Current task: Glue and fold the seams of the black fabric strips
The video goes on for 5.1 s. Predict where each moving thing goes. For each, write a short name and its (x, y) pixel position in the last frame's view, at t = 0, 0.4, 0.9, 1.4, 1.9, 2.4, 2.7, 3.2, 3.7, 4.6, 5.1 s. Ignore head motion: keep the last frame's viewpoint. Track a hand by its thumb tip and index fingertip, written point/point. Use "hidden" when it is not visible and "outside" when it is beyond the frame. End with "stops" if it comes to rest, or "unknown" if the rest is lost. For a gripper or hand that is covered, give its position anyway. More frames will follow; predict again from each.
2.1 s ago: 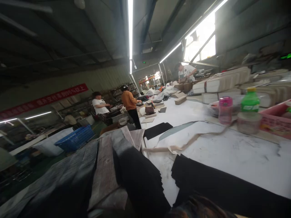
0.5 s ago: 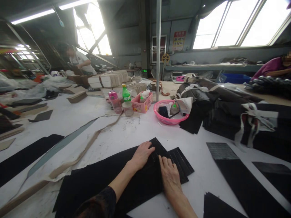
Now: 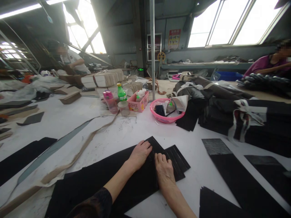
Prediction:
long black fabric strip: (114, 189) (115, 189) (115, 189) (116, 187) (116, 188) (113, 194) (111, 196) (115, 192) (116, 194) (113, 194) (113, 194)
left hand: (148, 151)/(153, 149) (145, 151)/(152, 147) (146, 151)/(152, 148) (146, 151)/(152, 149) (146, 152)/(151, 149) (154, 165)/(159, 162) (158, 182)/(165, 177) unknown
right hand: (161, 162)/(156, 154) (163, 171)/(158, 160) (164, 171)/(158, 161) (165, 172)/(158, 161) (167, 178)/(164, 171) (165, 187)/(160, 179) (166, 188)/(161, 182) (169, 192)/(161, 185) (172, 199)/(162, 189) (170, 192)/(165, 181) (170, 193)/(163, 181)

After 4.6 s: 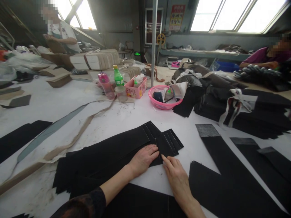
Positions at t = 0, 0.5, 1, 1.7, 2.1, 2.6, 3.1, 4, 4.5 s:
long black fabric strip: (116, 168) (115, 166) (115, 166) (115, 161) (117, 154) (119, 149) (122, 148) (115, 154) (115, 156)
left hand: (154, 156)/(160, 154) (155, 156)/(160, 153) (155, 157)/(160, 153) (157, 155)/(160, 152) (158, 152)/(159, 153) (156, 134)/(159, 130) (152, 128)/(154, 128) (149, 123)/(150, 121) (131, 128)/(138, 124)

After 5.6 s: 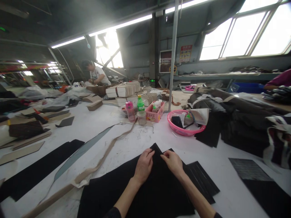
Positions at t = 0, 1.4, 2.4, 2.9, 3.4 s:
long black fabric strip: (139, 194) outside outside outside outside
short black fabric piece: hidden (176, 212) outside outside outside
left hand: (150, 158)/(155, 152) outside/(170, 200) outside outside/(200, 213) outside/(197, 210)
right hand: (162, 154)/(165, 158) outside/(192, 213) unknown

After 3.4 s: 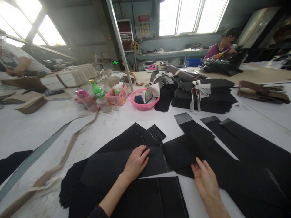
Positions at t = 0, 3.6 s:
left hand: (147, 157)/(150, 150) (115, 122)/(118, 122)
right hand: (196, 157)/(198, 157) (111, 84)/(113, 83)

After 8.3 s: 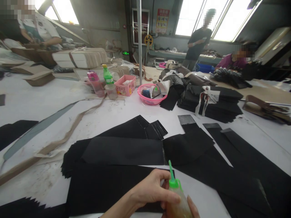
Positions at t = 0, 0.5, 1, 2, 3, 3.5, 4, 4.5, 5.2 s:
glue squeeze bottle with green nozzle: (178, 203) (178, 189) (178, 166) (169, 151) (167, 149) stops
left hand: (182, 203)/(177, 191) (177, 176)/(172, 175) (151, 145)/(156, 142) stops

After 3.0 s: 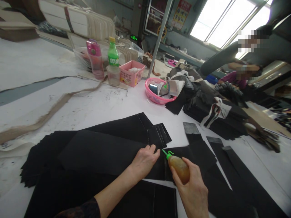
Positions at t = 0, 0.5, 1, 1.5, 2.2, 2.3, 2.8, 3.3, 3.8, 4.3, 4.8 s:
glue squeeze bottle with green nozzle: (179, 168) (180, 168) (181, 169) (181, 169) (180, 167) (181, 170) (187, 194) (182, 171) (186, 190) (188, 194) (188, 198)
right hand: (177, 167)/(183, 159) (176, 167)/(184, 159) (177, 167)/(185, 159) (177, 167)/(185, 159) (176, 165)/(184, 158) (177, 169)/(185, 160) (181, 193)/(189, 179) (179, 169)/(186, 161) (182, 189)/(190, 176) (183, 194)/(192, 180) (183, 198)/(191, 184)

